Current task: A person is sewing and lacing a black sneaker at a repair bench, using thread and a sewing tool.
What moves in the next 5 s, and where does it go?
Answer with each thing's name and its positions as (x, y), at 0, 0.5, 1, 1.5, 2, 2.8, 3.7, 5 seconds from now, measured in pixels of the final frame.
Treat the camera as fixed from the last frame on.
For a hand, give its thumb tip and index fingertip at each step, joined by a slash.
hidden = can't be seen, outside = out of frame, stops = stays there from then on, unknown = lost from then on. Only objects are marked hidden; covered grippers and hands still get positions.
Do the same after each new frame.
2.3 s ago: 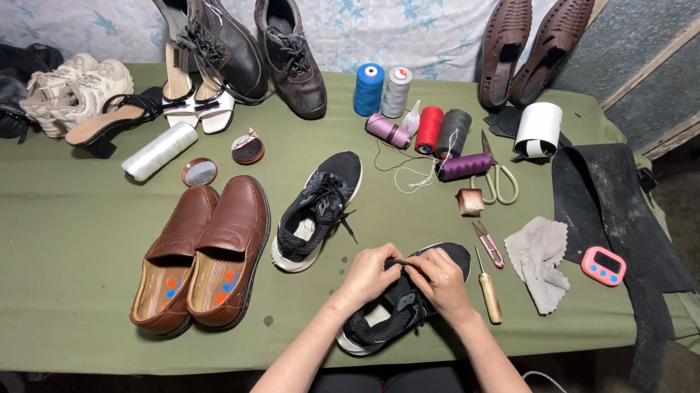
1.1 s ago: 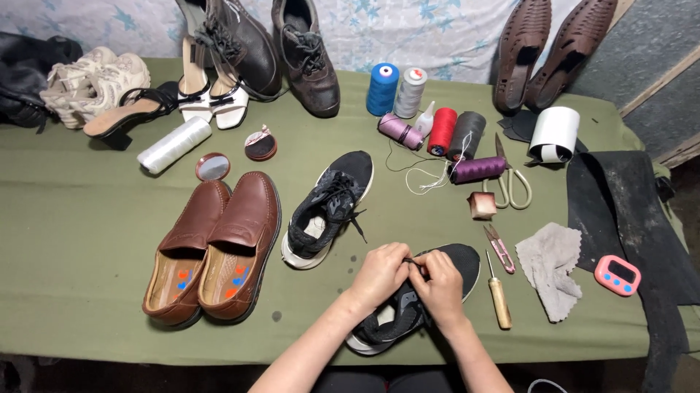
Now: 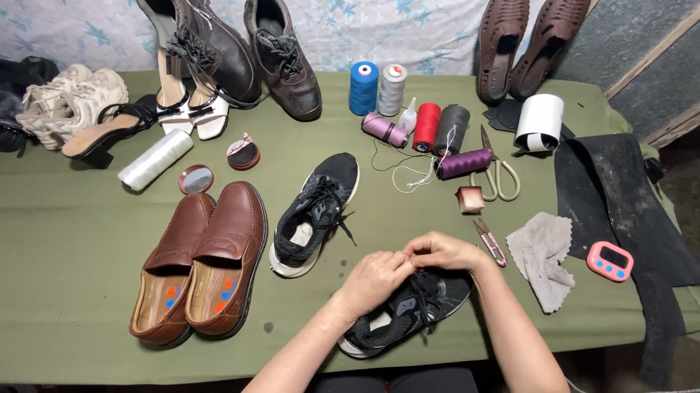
black sneaker with white sole: (407, 307) (409, 309) (410, 310) (410, 316) (407, 311) (404, 301) (397, 296) (400, 246)
left hand: (409, 268)/(404, 269) (407, 278)/(396, 276) (407, 280)/(409, 275) (402, 278)/(398, 291) (404, 290)/(407, 272) (376, 253)/(378, 261) (384, 327)/(367, 299) (396, 285)/(398, 263)
right hand: (409, 263)/(406, 264) (411, 270)/(414, 273) (414, 269)/(409, 268) (414, 275)/(412, 279) (420, 264)/(418, 265) (432, 297)/(436, 304) (441, 290)/(439, 286) (418, 306)/(419, 288)

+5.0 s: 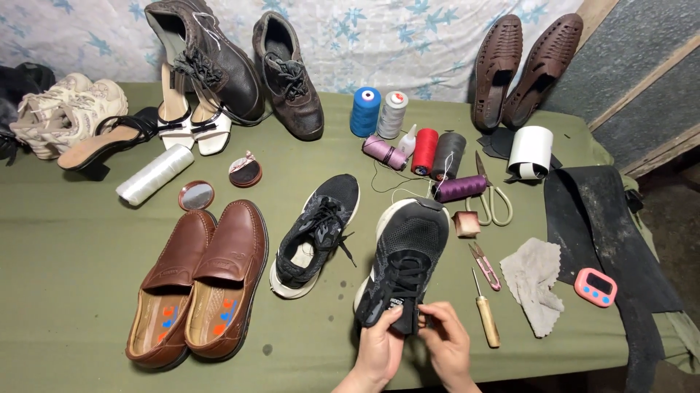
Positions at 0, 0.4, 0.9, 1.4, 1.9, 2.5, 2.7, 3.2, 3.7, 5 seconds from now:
black sneaker with white sole: (402, 267) (396, 269) (395, 307) (392, 316) (395, 318) (398, 317) (397, 316) (405, 318) (405, 321) (405, 315)
left hand: (399, 306)/(400, 285) (374, 290)/(382, 268) (395, 312)/(402, 295) (362, 295)/(366, 272) (398, 284)/(405, 290) (348, 274)/(357, 262) (388, 318)/(378, 296) (396, 370)/(398, 340) (396, 310)/(399, 306) (397, 287)/(402, 288)
right hand: (420, 328)/(421, 309) (428, 313)/(423, 294) (439, 301)/(434, 287) (431, 298)/(428, 288) (453, 292)/(445, 282) (431, 305)/(422, 302) (435, 298)/(422, 302) (442, 300)/(430, 303) (450, 323)/(439, 332) (428, 305)/(428, 309)

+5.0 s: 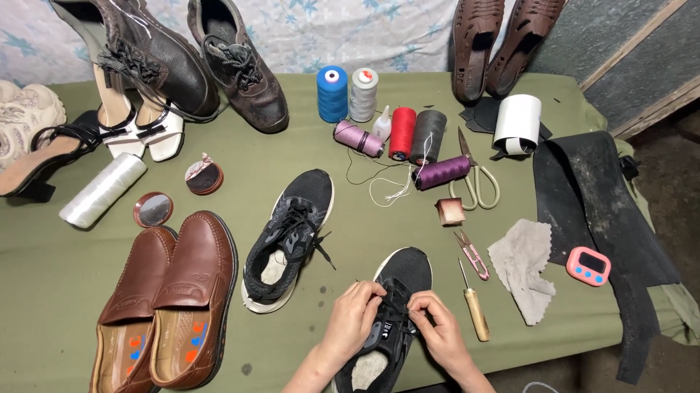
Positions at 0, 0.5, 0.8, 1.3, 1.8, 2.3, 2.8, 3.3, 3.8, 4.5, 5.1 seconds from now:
black sneaker with white sole: (387, 324) (387, 329) (385, 331) (384, 335) (385, 337) (385, 335) (383, 340) (382, 340) (380, 335) (369, 278) (368, 282)
left hand: (377, 297)/(383, 296) (371, 300)/(377, 301) (369, 312)/(371, 308) (384, 329)/(382, 322) (372, 319)/(370, 322) (379, 314)/(380, 312) (371, 315)/(373, 312) (377, 338)/(375, 331) (372, 301)/(380, 297) (354, 275)/(345, 257) (324, 293)/(307, 276)
right hand: (412, 310)/(412, 314) (407, 310)/(408, 314) (418, 310)/(410, 302) (401, 329)/(396, 325) (416, 334)/(416, 333) (414, 321)/(408, 321) (407, 329)/(405, 333) (406, 324)/(403, 325) (389, 314)/(391, 318) (387, 269)/(387, 263) (433, 259)/(431, 261)

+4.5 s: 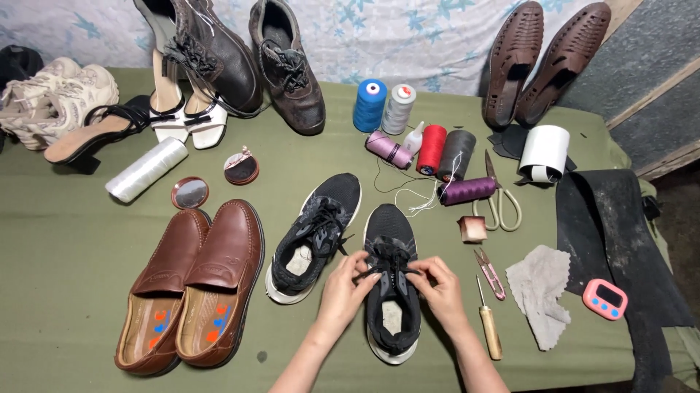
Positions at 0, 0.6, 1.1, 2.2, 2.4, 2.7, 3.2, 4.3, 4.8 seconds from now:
black sneaker with white sole: (390, 282) (391, 284) (391, 286) (402, 278) (402, 275) (394, 285) (400, 294) (394, 285) (395, 289)
left hand: (377, 276)/(370, 258) (352, 288)/(336, 270) (399, 298)/(399, 301) (400, 322)/(399, 296) (400, 317)/(397, 292) (387, 314)/(377, 283) (395, 310)/(381, 285) (384, 312)/(376, 283) (382, 307)/(375, 282)
right hand: (409, 275)/(408, 269) (454, 271)/(451, 273) (416, 302)/(416, 269) (414, 330)/(428, 303) (405, 328)/(427, 300) (433, 327)/(430, 301) (425, 305)/(423, 308) (435, 311)/(427, 299) (447, 314)/(440, 303)

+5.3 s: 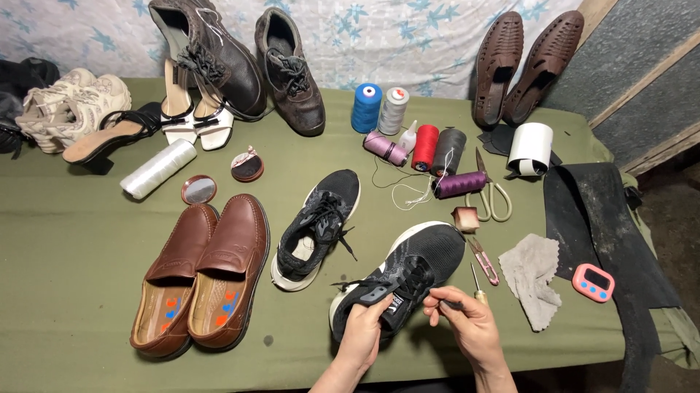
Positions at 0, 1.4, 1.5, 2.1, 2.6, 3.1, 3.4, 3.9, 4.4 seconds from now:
black sneaker with white sole: (400, 284) (398, 297) (396, 295) stops
left hand: (391, 294)/(395, 281) (398, 307)/(387, 308) (393, 300)/(380, 275) (392, 303)/(395, 295) (382, 304)/(385, 295) (390, 304)/(395, 299) (395, 293)/(402, 281) (397, 290)/(394, 273) (401, 294)/(402, 291)
right hand: (442, 306)/(432, 293) (404, 271)/(401, 275) (412, 266)/(408, 265) (426, 271)/(416, 262) (433, 275)/(423, 266) (420, 284)/(415, 290) (409, 292)/(407, 293) (402, 299)/(401, 285) (406, 289)/(402, 296)

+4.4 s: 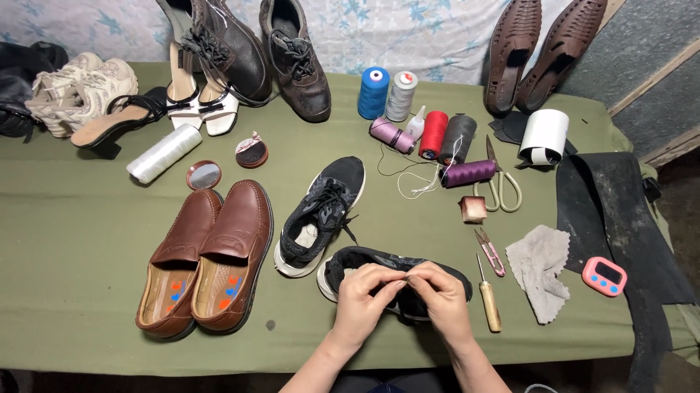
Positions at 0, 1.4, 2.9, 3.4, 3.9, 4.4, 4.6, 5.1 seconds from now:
black sneaker with white sole: (394, 284) (398, 277) (393, 271) (393, 272) (405, 269) stops
left hand: (404, 282)/(405, 279) (392, 279)/(401, 259) (390, 269)/(391, 265) (388, 271)/(388, 269) (400, 264)/(391, 258) (384, 256)/(391, 250) stops
right hand: (410, 277)/(405, 284) (407, 276)/(401, 275) (401, 266)/(399, 265) (400, 266)/(397, 269) (401, 262)/(396, 259) (408, 255)/(404, 254) (398, 259)/(394, 257) (394, 258)/(393, 255)

